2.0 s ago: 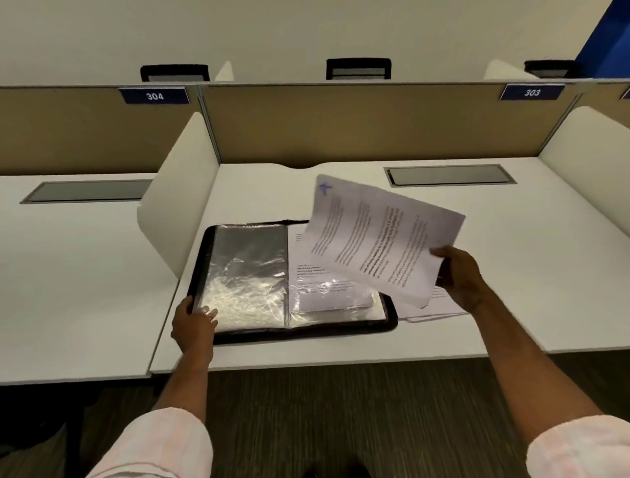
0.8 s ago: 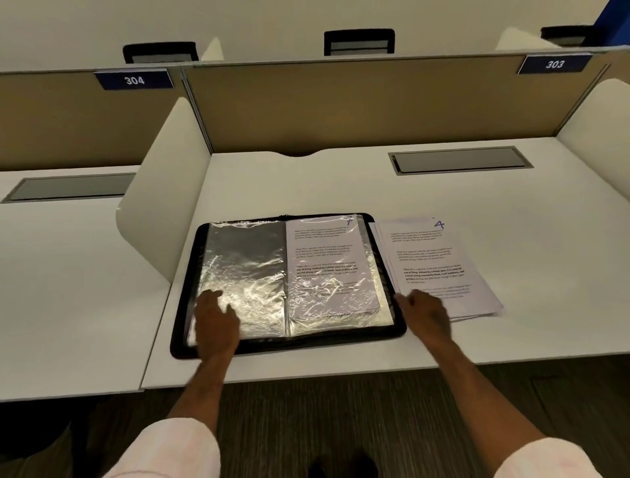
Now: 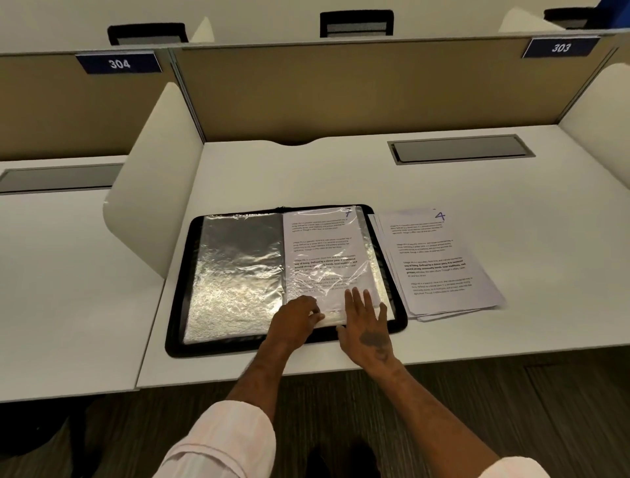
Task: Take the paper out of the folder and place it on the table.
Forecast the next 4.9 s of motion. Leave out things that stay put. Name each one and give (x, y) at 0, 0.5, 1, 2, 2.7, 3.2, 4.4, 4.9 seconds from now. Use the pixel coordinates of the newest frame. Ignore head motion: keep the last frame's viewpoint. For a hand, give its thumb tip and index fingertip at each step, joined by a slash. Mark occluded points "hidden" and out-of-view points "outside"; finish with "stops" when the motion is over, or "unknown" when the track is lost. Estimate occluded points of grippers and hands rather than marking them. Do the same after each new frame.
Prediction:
printed sheet numbered 7: (328, 257) (328, 258) (330, 280) (328, 285) (306, 353) (360, 230) (432, 263) (434, 263)
left hand: (321, 312)/(316, 310) (317, 307)/(318, 298) (321, 316)/(323, 302) (332, 290)/(327, 293) (255, 293)/(258, 294) (191, 316)/(178, 293) (208, 315)/(205, 310) (332, 331)/(325, 301)
right hand: (341, 337)/(351, 301) (309, 338)/(326, 303) (318, 357)/(329, 347) (331, 323)/(335, 331) (345, 367)/(361, 386) (438, 216)/(428, 226) (446, 294)/(453, 311) (334, 329)/(345, 299)

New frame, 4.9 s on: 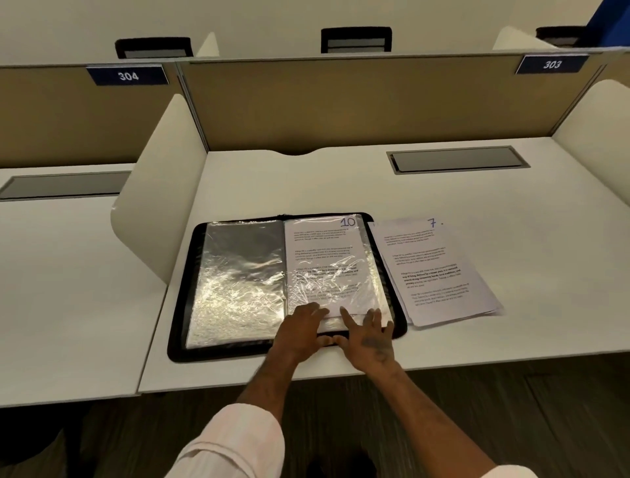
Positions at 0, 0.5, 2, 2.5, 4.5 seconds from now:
printed sheet numbered 10: (330, 266) (330, 266) (331, 287) (329, 289) (442, 268)
left hand: (333, 337)/(326, 307) (318, 309)/(317, 314) (315, 311)/(311, 314) (331, 292)/(321, 296) (200, 335)/(198, 325)
right hand: (335, 335)/(346, 305) (341, 321)/(349, 306) (341, 326)/(342, 337) (332, 324)/(338, 337) (470, 296)/(462, 304)

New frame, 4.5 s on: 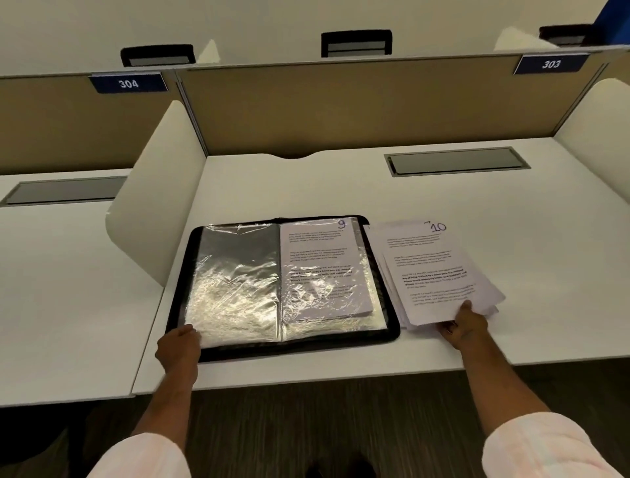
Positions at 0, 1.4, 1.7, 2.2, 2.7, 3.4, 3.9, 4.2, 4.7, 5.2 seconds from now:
printed sheet numbered 10: (436, 271) (433, 287) (433, 287) (433, 287) (433, 287) (433, 287) (433, 287) (433, 287) hidden hidden
printed sheet numbered 9: (323, 268) (323, 268) (323, 274) (322, 291) (322, 294) (287, 344) (313, 294) (377, 235) (427, 271) (431, 274)
clear plastic folder sleeves: (235, 284) (233, 285) (233, 285) (233, 285) (233, 285) (245, 282) (216, 289) (236, 286) stops
left hand: (194, 337)/(191, 328) (305, 307)/(304, 315) (308, 310)/(306, 312) (313, 311)/(310, 315) (311, 309)/(306, 317) (259, 301)/(261, 316) (194, 329)/(208, 330) (194, 320)/(200, 321) (190, 327)/(190, 335) (226, 308)/(218, 299)
right hand: (464, 299)/(457, 307) (315, 353)/(322, 326) (308, 341)/(325, 327) (336, 348)/(336, 367) (328, 331)/(330, 339) (313, 379)/(320, 370) (369, 258)/(371, 273) (429, 252)/(419, 257) (455, 297)/(447, 300) (418, 301)/(420, 326)

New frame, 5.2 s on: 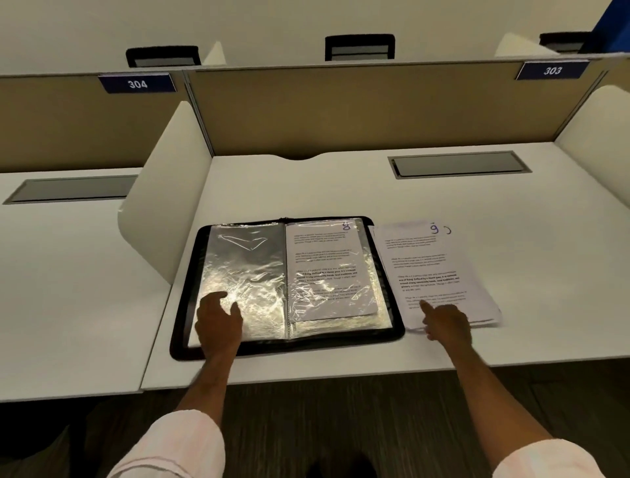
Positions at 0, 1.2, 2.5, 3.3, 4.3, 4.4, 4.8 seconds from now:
printed sheet numbered 8: (330, 270) (328, 267) (326, 304) (312, 357) (438, 263) (438, 268) (436, 271)
left hand: (235, 305)/(227, 297) (318, 310)/(316, 311) (326, 308)/(316, 309) (232, 317)/(231, 321) (244, 307)/(212, 300) (242, 307)/(216, 303) (222, 312)/(214, 312)
right hand: (424, 300)/(425, 325) (309, 337)/(327, 313) (338, 334)/(336, 339) (334, 328)/(355, 358) (468, 290)/(463, 294) (464, 292)/(460, 299) (465, 299)/(463, 320)

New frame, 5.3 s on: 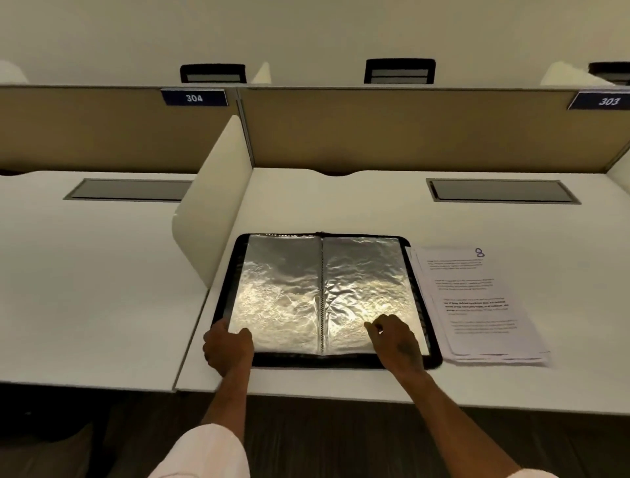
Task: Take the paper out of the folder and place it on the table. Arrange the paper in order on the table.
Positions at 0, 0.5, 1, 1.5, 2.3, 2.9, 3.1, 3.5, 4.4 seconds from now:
printed sheet numbered 8: (476, 301) (476, 301) (476, 301) (476, 301) (476, 301) (476, 301) (476, 301) (481, 299) (498, 275)
stack of printed sheets: (474, 305) (474, 305) (474, 305) (474, 305) (474, 305) (474, 305) (474, 305) (481, 301) (493, 279)
clear plastic folder sleeves: (279, 294) (284, 295) (365, 285) (355, 305) stops
left hand: (247, 333)/(235, 324) (263, 324)/(248, 319) (387, 333)/(400, 304) (338, 303)/(310, 282) (298, 332)/(273, 310) (455, 309)/(415, 287) (469, 311)/(426, 292) (471, 301)/(427, 293) (449, 268)/(442, 280)
right hand: (368, 324)/(375, 335) (334, 324)/(342, 320) (397, 259)/(393, 269) (390, 303)/(401, 283) (360, 331)/(378, 309) (490, 304)/(508, 295) (501, 307)/(515, 298) (505, 308)/(520, 298) (517, 285)/(513, 281)

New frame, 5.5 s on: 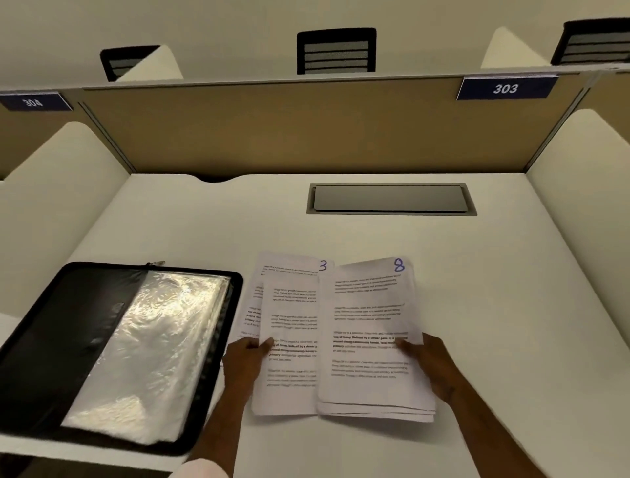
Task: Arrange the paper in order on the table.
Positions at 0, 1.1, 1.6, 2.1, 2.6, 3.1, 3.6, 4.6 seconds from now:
printed sheet numbered 8: (372, 333) (373, 372) (458, 349) (469, 348) (473, 341) (473, 341) (473, 341) hidden
stack of printed sheets: (372, 338) (375, 376) (455, 353) (466, 352) (470, 344) (470, 344) (470, 344) hidden
printed sheet numbered 3: (289, 335) (288, 277) stops
printed sheet numbered 1: hidden (297, 378) (306, 373) (309, 374) (302, 373) (254, 353) (203, 302) (126, 214)
left hand: (274, 341)/(266, 353) (288, 370)/(282, 368) (267, 362)/(260, 359) (271, 365)/(262, 361) (258, 358)/(261, 360) (212, 351)/(212, 349) (161, 303)/(157, 310) (97, 216)/(99, 210)
right hand: (395, 341)/(394, 333) (400, 387)/(397, 375) (486, 366)/(482, 356) (500, 361)/(526, 354) (356, 358)/(371, 346) (302, 345)/(303, 349) (247, 286)/(250, 292) (156, 203)/(160, 210)

